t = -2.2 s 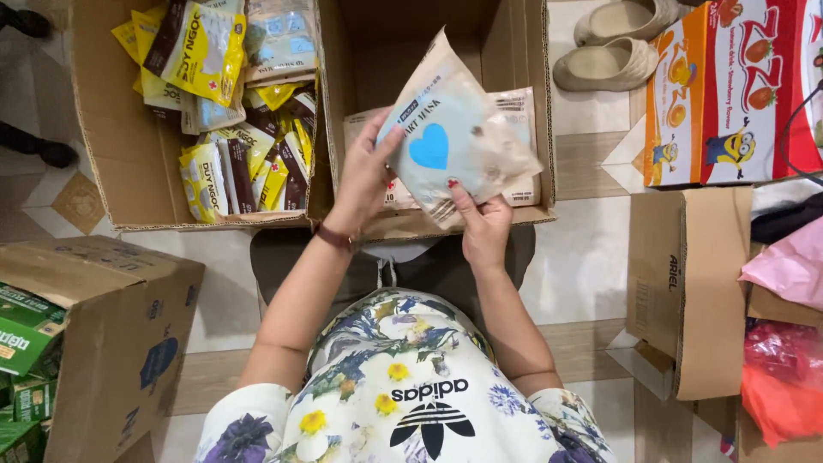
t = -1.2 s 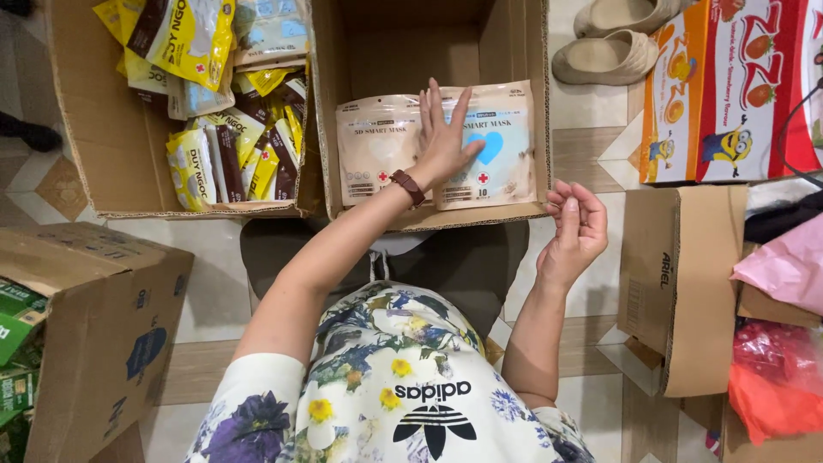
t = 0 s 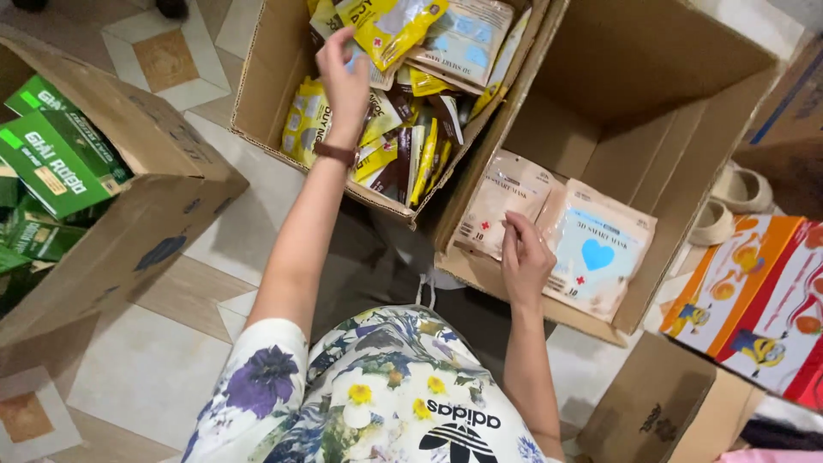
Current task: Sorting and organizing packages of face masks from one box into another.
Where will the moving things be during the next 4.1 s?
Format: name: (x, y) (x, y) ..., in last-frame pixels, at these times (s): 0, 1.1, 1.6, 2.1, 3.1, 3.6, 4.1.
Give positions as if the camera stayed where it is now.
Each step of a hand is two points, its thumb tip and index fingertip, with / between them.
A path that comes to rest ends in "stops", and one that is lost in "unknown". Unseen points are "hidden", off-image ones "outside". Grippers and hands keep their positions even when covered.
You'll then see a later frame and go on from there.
beige mask pack with blue heart: (460, 41) (460, 13) (404, 17) (486, 177) (500, 229) (496, 221) (587, 241)
left hand: (359, 53)/(345, 29) (437, 69)/(469, 40) (378, 11)/outside (452, 164)/(442, 119) (459, 209)/(462, 190) (439, 202)/(444, 187) (557, 222)/(582, 173)
right hand: (511, 226)/(511, 215) (505, 217)/(506, 205) (507, 218)/(508, 206) (506, 227)/(512, 208) (523, 274)/(526, 256) (500, 282)/(501, 267) (671, 238)/(696, 204)

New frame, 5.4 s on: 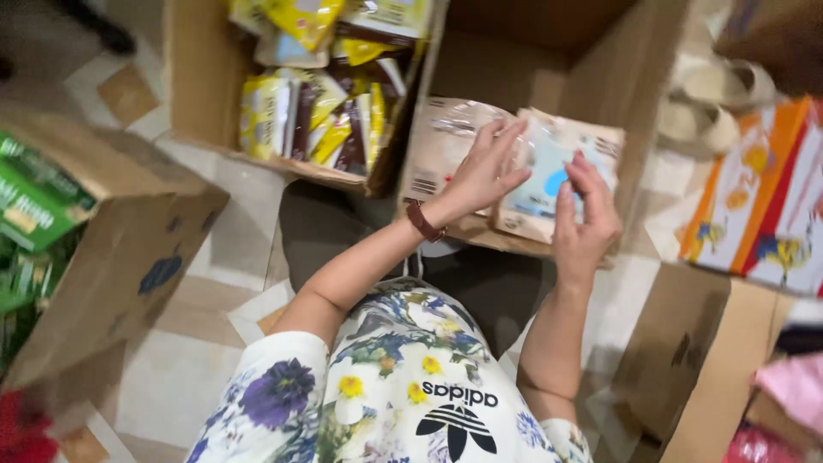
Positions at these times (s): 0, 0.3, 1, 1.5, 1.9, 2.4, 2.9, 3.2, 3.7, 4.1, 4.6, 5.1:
beige mask pack with blue heart: (558, 177) (589, 180) stops
beige mask pack with blue heart: (291, 48) (291, 48) (291, 48) (291, 48) (291, 48) (291, 48) (291, 48) (291, 48) (291, 48) (291, 48) outside outside
yellow and brown Duy Ngoc mask pack: (304, 17) (304, 17) outside (301, 1) outside outside (330, 6) outside stops
left hand: (528, 174)/(514, 114) (396, 74)/(395, 47) (337, 27)/outside (307, 25)/(299, 10) (376, 49)/(372, 14) (357, 58)/(343, 28) (363, 49)/(354, 21) (403, 121)/(399, 96) (407, 140)/(423, 120) (356, 72)/(358, 53) (278, 46)/(266, 30) (253, 34)/(243, 36)
right hand: (568, 183)/(572, 167) (504, 189)/(504, 174) (517, 180)/(515, 165) (520, 181)/(516, 164) (519, 180)/(516, 165) (519, 181)/(515, 165) (514, 183)/(513, 169) (523, 189)/(521, 177) (524, 187)/(521, 174) (526, 190)/(522, 175) (521, 187)/(518, 173) (516, 188)/(515, 177)

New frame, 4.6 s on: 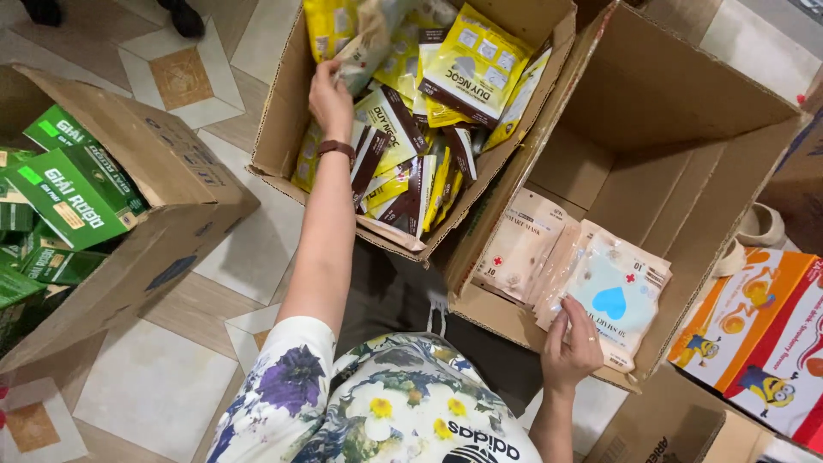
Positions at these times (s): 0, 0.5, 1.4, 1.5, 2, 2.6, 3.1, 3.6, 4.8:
beige mask pack with blue heart: (366, 45) (365, 45) (644, 381) (640, 379) (593, 333) (582, 339) (580, 339) (583, 342) (584, 331)
left hand: (342, 81)/(336, 63) (328, 75)/(318, 75) (538, 370)/(548, 374) (536, 373)/(546, 377) (521, 359)/(540, 331) (496, 285)/(497, 265) (497, 286)/(499, 263) (487, 270)/(492, 268) (507, 260)/(507, 256)
right hand: (567, 311)/(569, 299) (562, 310)/(565, 301) (602, 398)/(590, 333) (584, 384)/(586, 332) (558, 361)/(575, 327) (557, 356)/(573, 319) (569, 341)/(582, 312) (573, 343)/(586, 313) (589, 338)/(593, 307)

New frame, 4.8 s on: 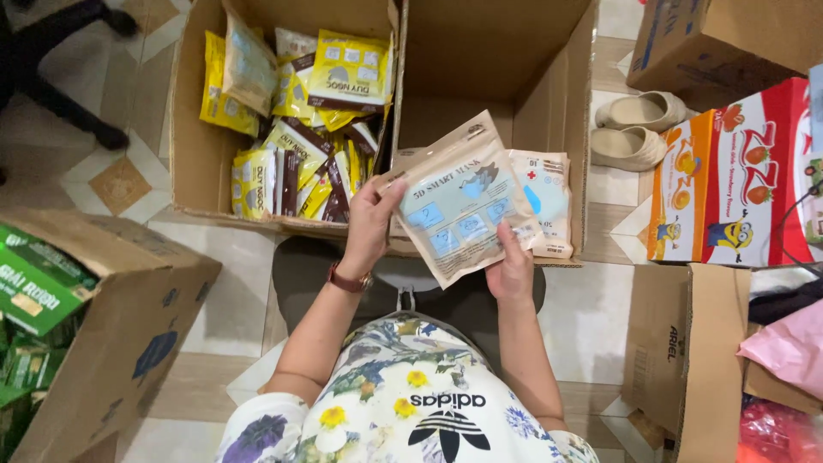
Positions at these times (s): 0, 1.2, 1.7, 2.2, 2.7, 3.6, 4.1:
beige mask pack with blue heart: (460, 198) (467, 202) (505, 201) (425, 186) (421, 208) (543, 161) (534, 163)
left hand: (398, 184)/(402, 183) (418, 186)/(419, 186) (415, 198)/(414, 179) (397, 192)/(414, 177) (375, 198)/(393, 182) (416, 183)/(416, 156) (411, 181)/(412, 156)
right hand: (505, 224)/(504, 201) (505, 228)/(507, 202) (518, 235)/(530, 213) (453, 264)/(435, 231) (457, 237)/(456, 220) (566, 189)/(581, 172) (554, 187)/(568, 170)

